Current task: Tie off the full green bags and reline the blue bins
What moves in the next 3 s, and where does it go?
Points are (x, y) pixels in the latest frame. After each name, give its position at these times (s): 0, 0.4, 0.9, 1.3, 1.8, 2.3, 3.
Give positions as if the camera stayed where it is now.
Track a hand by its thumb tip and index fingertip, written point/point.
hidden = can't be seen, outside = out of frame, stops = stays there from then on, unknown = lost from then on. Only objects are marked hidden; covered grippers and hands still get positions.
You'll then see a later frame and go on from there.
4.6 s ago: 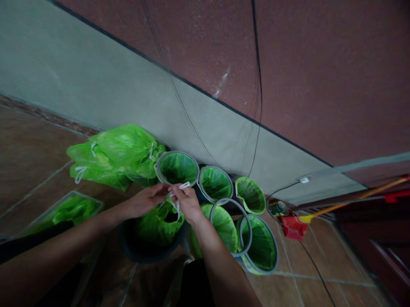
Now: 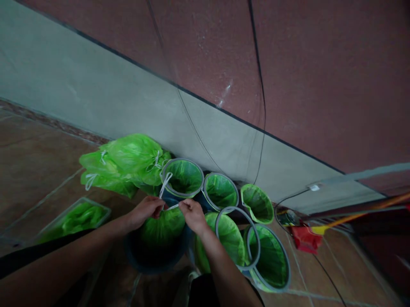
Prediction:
filled green drawstring bag: (162, 228) (164, 231) (159, 234) stops
left hand: (166, 203)/(163, 211) (174, 215)/(172, 214) (171, 211)/(169, 214) (168, 211)/(167, 211) (164, 211)/(171, 210) (168, 212)/(168, 215) (164, 211)/(161, 217)

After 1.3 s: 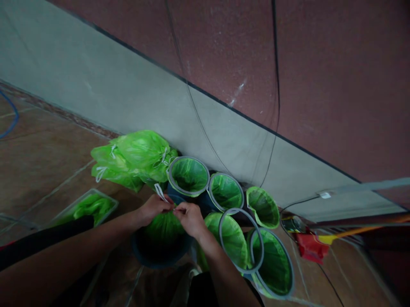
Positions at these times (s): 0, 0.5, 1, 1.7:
right hand: (174, 212)/(172, 214) (182, 206)/(176, 203) (176, 211)/(172, 213) (187, 211)/(184, 207)

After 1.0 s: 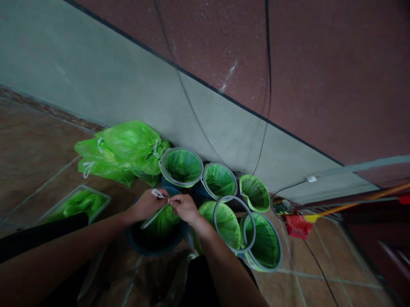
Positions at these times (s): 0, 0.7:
right hand: (170, 202)/(167, 204) (181, 201)/(178, 198)

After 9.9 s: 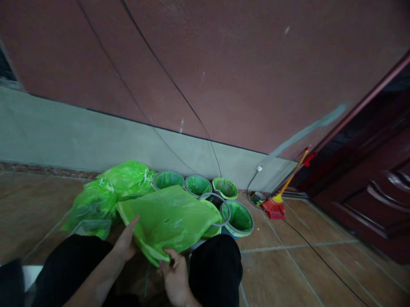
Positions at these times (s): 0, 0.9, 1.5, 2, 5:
empty green bin liner: (168, 220) (104, 238) (107, 228) (121, 224) (161, 218)
left hand: (145, 222)/(150, 224) (96, 217)/(107, 186) (62, 211)/(65, 195) (72, 190)/(66, 170) (134, 203)/(136, 205)
right hand: (160, 260)/(159, 253) (159, 217)/(148, 224) (188, 217)/(187, 212) (197, 212)/(196, 205) (195, 222)/(192, 223)

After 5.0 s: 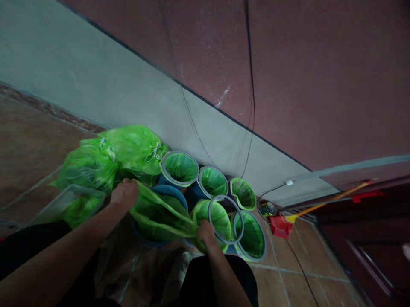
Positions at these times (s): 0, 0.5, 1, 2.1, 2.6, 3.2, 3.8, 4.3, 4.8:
empty green bin liner: (162, 217) (158, 219) (161, 221) (152, 218) (146, 213) (149, 216) (143, 223) (148, 222) (148, 222)
right hand: (201, 230)/(197, 229) (175, 209)/(177, 204) (191, 203)/(189, 203) (180, 219)/(177, 219) (175, 209)/(181, 206) (186, 212)/(189, 206) (159, 223)/(154, 217) (173, 209)/(174, 205) (167, 197)/(166, 202)

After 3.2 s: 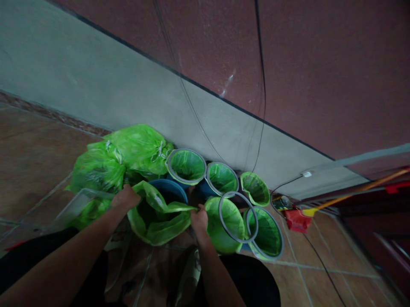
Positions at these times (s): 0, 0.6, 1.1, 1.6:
empty green bin liner: (158, 217) (153, 225) (157, 223) (157, 223)
left hand: (135, 196)/(129, 193) (146, 201)/(154, 200) (144, 192)/(142, 195) (151, 196)/(153, 187)
right hand: (195, 211)/(198, 205) (169, 224)/(163, 218) (182, 208)/(183, 204) (175, 197)/(174, 202)

